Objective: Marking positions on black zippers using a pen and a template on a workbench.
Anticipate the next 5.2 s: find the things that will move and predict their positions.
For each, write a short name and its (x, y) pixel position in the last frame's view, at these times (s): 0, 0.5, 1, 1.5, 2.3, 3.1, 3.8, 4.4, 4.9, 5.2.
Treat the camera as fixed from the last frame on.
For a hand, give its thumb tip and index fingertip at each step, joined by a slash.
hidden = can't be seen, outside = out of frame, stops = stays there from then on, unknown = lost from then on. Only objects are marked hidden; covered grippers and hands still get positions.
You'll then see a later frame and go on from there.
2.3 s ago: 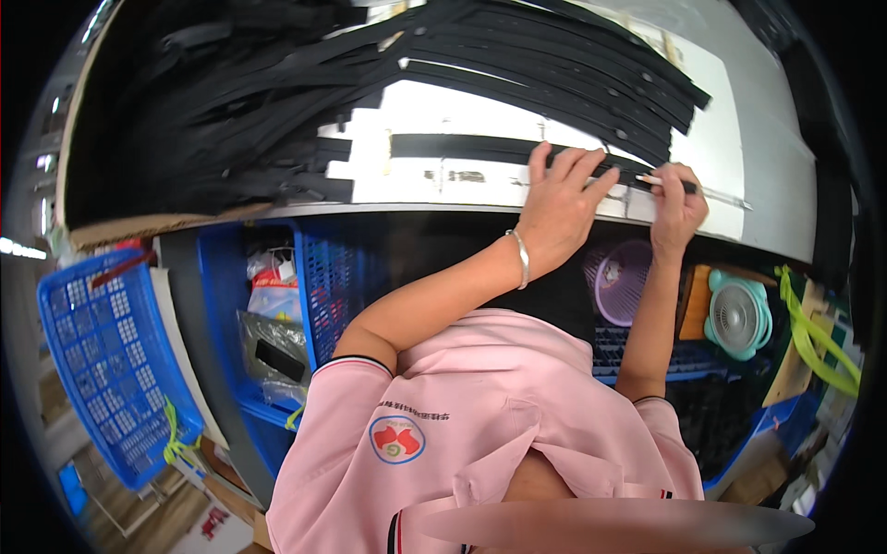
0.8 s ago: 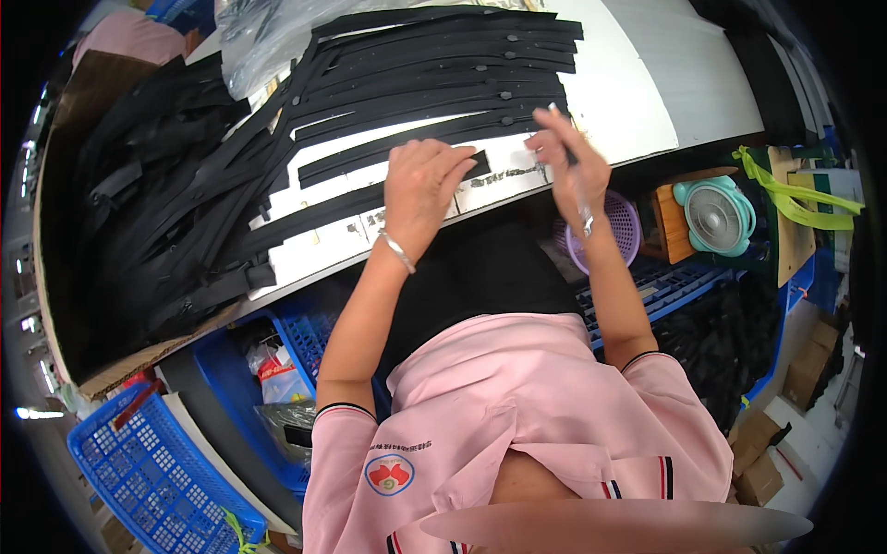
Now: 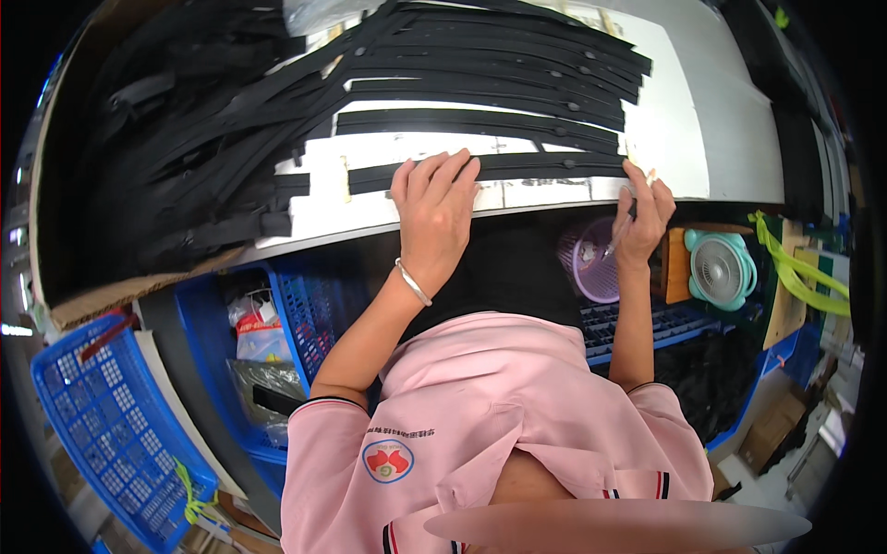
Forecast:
clear pen with black grip: (628, 219) (630, 211) (464, 157) (463, 159) (557, 151) (551, 152) (541, 149) (641, 145) (633, 148) (623, 149)
left hand: (469, 188)/(475, 166) (414, 211)/(404, 179) (423, 210)/(407, 178) (424, 210)/(399, 177) (419, 212)/(398, 179) (477, 187)/(479, 160) (480, 176)/(478, 170) (540, 157)/(540, 149) (570, 170)/(572, 160) (566, 171)/(570, 162)
right hand: (622, 186)/(629, 165) (629, 172)/(629, 153) (419, 160)/(414, 153) (419, 160)/(417, 156) (517, 143)/(513, 156) (511, 144)/(512, 153) (512, 159)/(510, 170) (610, 138)/(596, 149) (601, 138)/(590, 146) (593, 142)/(586, 148)

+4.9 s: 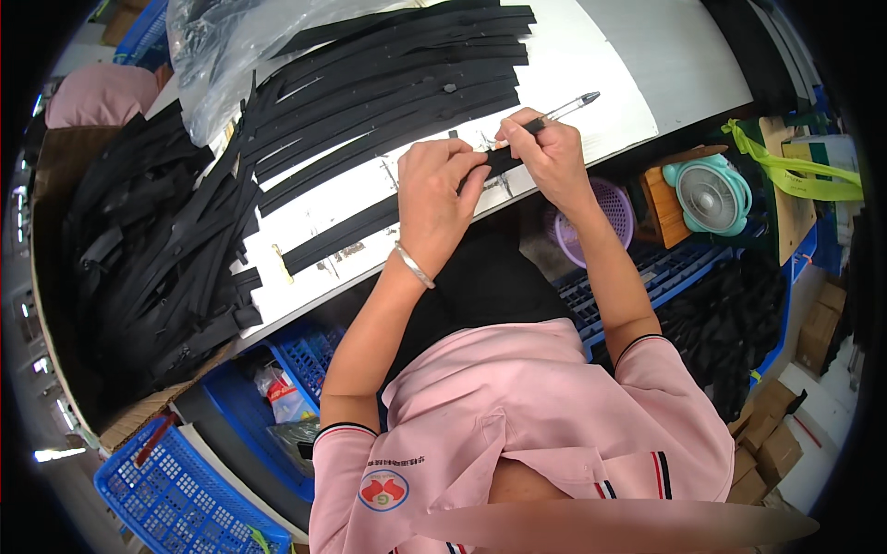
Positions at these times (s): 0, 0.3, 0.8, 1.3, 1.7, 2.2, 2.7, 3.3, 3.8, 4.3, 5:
clear pen with black grip: (546, 119) (536, 125) (535, 130) (539, 134) (554, 131) (571, 130) (562, 127) (540, 136) (544, 197) (567, 182) (501, 194)
black zipper: (413, 201) (412, 200) (409, 201) (410, 199) (410, 201) (386, 118) (390, 163) (385, 155) stops
black zipper: hidden hidden hidden hidden hidden hidden hidden (366, 215) (387, 191) (400, 190) (400, 196)
left hand: (484, 172)/(482, 161) (483, 174)/(482, 164) (481, 171)/(481, 160) (486, 171)/(485, 160) (481, 176)/(485, 154) (448, 128)/(455, 110) (236, 156)/(232, 140) (405, 209)/(407, 186) (406, 192)/(400, 170) (356, 244)/(346, 218) (364, 264)/(328, 236)
right hand: (505, 125)/(500, 136) (498, 132)/(498, 140) (497, 141)/(500, 153) (503, 142)/(504, 154) (518, 138)/(516, 157) (529, 127)/(521, 142) (518, 129)/(510, 134) (502, 111)/(497, 91) (518, 187)/(516, 153) (541, 165)/(540, 133) (442, 181)/(429, 167)

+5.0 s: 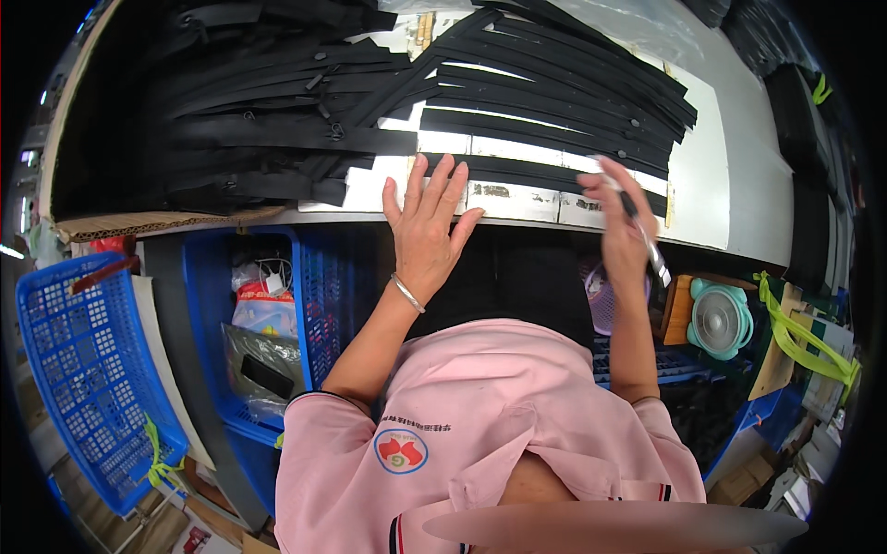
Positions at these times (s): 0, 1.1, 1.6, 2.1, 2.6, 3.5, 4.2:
clear pen with black grip: (636, 224) (518, 154) (566, 170) (609, 170) (606, 172) (683, 223) (638, 251)
left hand: (473, 212)/(464, 168) (482, 212)/(462, 169) (476, 215)/(458, 171) (471, 212)/(458, 169) (544, 192)/(548, 178) (536, 189)/(541, 178) (613, 195)/(616, 187)
right hand: (599, 187)/(594, 171) (479, 163)/(480, 165) (523, 169)/(516, 176) (575, 159)/(571, 165) (573, 160)/(570, 166) (651, 193)/(647, 190) (626, 212)/(640, 197)

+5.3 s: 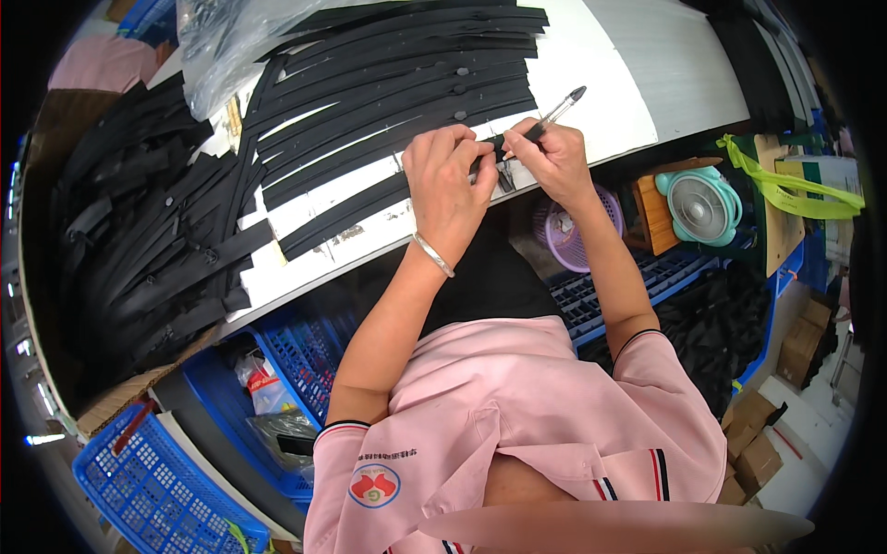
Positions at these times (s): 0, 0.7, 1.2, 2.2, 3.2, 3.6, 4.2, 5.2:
clear pen with black grip: (542, 125) (530, 147) (499, 105) (562, 183) (477, 170) (371, 172) (362, 183) (453, 144)
black zipper: (410, 184) (396, 186) (393, 108) hidden hidden hidden hidden hidden
black zipper: hidden hidden hidden (386, 174) (404, 179) (395, 184) (396, 185) (409, 182)
left hand: (485, 159)/(484, 152) (258, 95)/(245, 95) (278, 104)/(280, 102) (338, 185)/(328, 162) (357, 245)/(318, 216) stops
right hand: (507, 138)/(508, 141) (484, 145)/(491, 122) (461, 100)/(483, 68) (537, 164)/(531, 142) (421, 172)/(409, 164) (334, 195)/(339, 194) (333, 210)/(343, 210) (416, 157)/(422, 160)

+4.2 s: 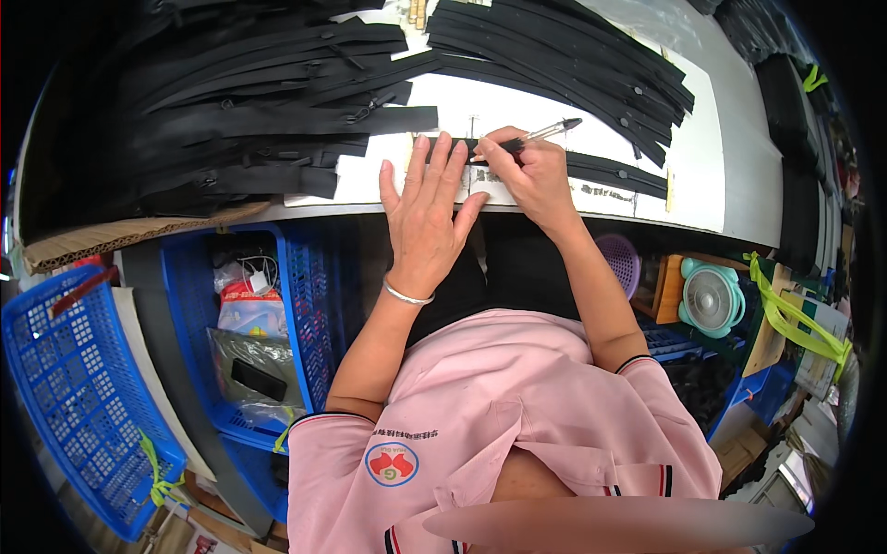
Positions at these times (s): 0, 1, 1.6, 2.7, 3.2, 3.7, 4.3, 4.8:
clear pen with black grip: (524, 140) (605, 155) (605, 160) (668, 177) (665, 178) (679, 190) (637, 151) (614, 183)
black zipper: (552, 159) (554, 163) (551, 160) (552, 165) (555, 164) (546, 161) (565, 98) (572, 186)
black zipper: hidden hidden hidden hidden hidden (308, 120) (305, 108) (572, 156)
left hand: (480, 197)/(462, 147) (472, 199)/(457, 147) (545, 173)/(546, 166) (618, 181)/(623, 173) (615, 181)/(619, 173) (532, 164)/(552, 143) (422, 129)/(429, 117) (552, 141)/(567, 133)
right hand: (483, 146)/(485, 153) (571, 147)/(572, 152) (572, 155)/(570, 163) (645, 161)/(633, 164) (642, 169)/(634, 175) (657, 167)/(647, 159) (611, 133)/(638, 119) (615, 178)/(620, 154)

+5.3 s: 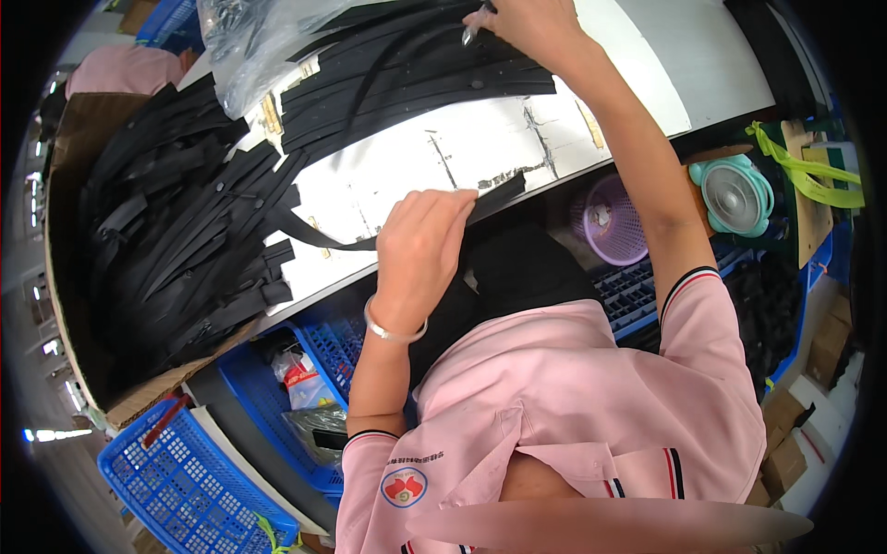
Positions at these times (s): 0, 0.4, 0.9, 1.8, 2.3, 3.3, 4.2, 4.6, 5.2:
clear pen with black grip: (480, 19) (573, 183) (598, 173) (614, 173) (438, 155) (411, 173) (499, 127) stops
black zipper: (388, 238) (398, 205) (436, 174) (426, 183) (414, 189) (404, 196) (429, 179) (423, 185) (434, 177)
left hand: (462, 209)/(470, 196) (470, 160)/(472, 151) outside (399, 247)/(359, 217) (403, 243)/(362, 215) (404, 242)/(364, 217) (400, 248)/(361, 220) (470, 215)/(446, 177) (455, 208)/(446, 180)
right hand: (471, 14)/(495, 9) (537, 154)/(542, 133) (573, 159)/(576, 136) (589, 152)/(590, 129) (391, 173)/(385, 172) (383, 202)/(395, 204) (451, 145)/(462, 149) (447, 149)/(462, 152) (462, 161)/(471, 167)

